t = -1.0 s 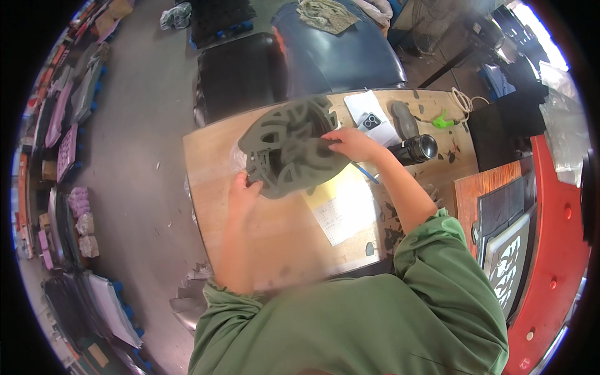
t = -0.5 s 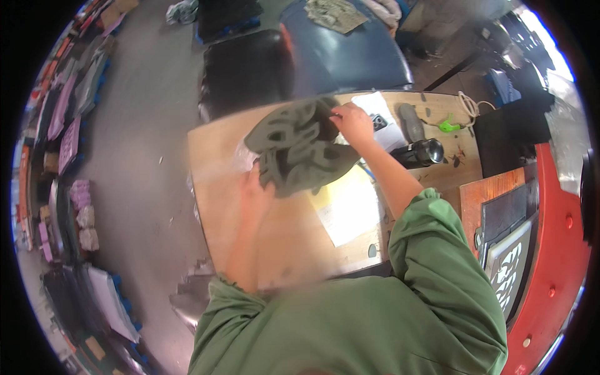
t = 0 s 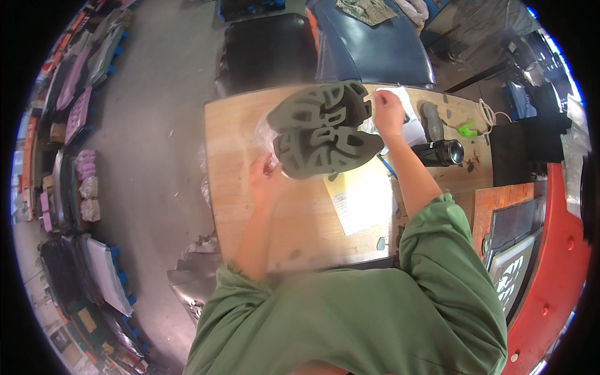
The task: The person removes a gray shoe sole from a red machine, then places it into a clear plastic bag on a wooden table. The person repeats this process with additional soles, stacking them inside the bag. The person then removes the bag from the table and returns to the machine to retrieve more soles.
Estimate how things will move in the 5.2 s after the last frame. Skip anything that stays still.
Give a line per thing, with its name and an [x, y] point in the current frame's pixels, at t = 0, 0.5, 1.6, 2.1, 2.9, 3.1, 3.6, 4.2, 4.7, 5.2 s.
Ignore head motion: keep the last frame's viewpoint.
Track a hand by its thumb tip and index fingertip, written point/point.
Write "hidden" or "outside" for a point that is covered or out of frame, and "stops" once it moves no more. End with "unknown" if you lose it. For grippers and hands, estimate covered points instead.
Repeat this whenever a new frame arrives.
stack of gray shoe sole cutouts: [322, 131] [322, 131] [322, 131] [322, 130] [322, 129] [322, 129] [321, 129] [319, 133] [310, 134] [310, 136]
clear plastic bag: [268, 145] [265, 137] [376, 131] [366, 128] [368, 124] [365, 108] [371, 121] [357, 119] [342, 128] [344, 124]
left hand: [279, 166]/[268, 155] [270, 151]/[273, 152] [269, 158]/[258, 156] [365, 161]/[366, 110] [359, 161]/[363, 116] [359, 160]/[363, 116] [362, 156]/[363, 115] [314, 134]/[313, 119] [262, 149]/[263, 149] [268, 145]/[272, 146]
right hand: [378, 94]/[378, 97] [378, 129]/[372, 130] [384, 134]/[387, 137] [372, 125]/[380, 121] [368, 101]/[370, 95] [363, 85]/[369, 74] [378, 155]/[378, 150] [338, 134]/[338, 114] [296, 139]/[297, 111] [297, 141]/[296, 114]

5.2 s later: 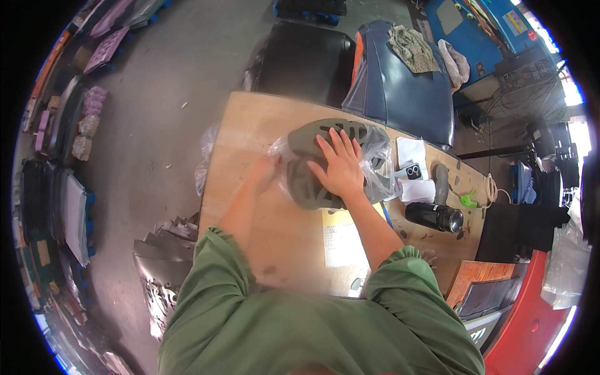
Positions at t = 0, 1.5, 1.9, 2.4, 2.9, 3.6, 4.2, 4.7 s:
stack of gray shoe sole cutouts: [326, 162] [330, 162] [347, 153] [356, 160] [361, 162] [303, 134] [306, 141] [306, 141]
clear plastic bag: [361, 161] [339, 171] [351, 170] [355, 172] [358, 157] [303, 125] stops
black thermos bottle: [434, 216] [434, 216] [434, 216] [434, 216] [434, 216] [434, 216] [434, 219] [369, 280]
left hand: [279, 155]/[282, 157] [291, 215]/[293, 201] [308, 123]/[311, 126] [271, 67]/[267, 74] [266, 12]/[247, 13] [223, 22]/[217, 16] [353, 300]/[366, 296] [365, 295]/[386, 267]
right hand: [312, 163]/[321, 137] [311, 205]/[314, 170] [338, 191]/[348, 163] [465, 146]/[459, 128] [499, 113]/[491, 83] [384, 222]/[395, 195] [435, 218]/[448, 205] [370, 297]/[389, 292]

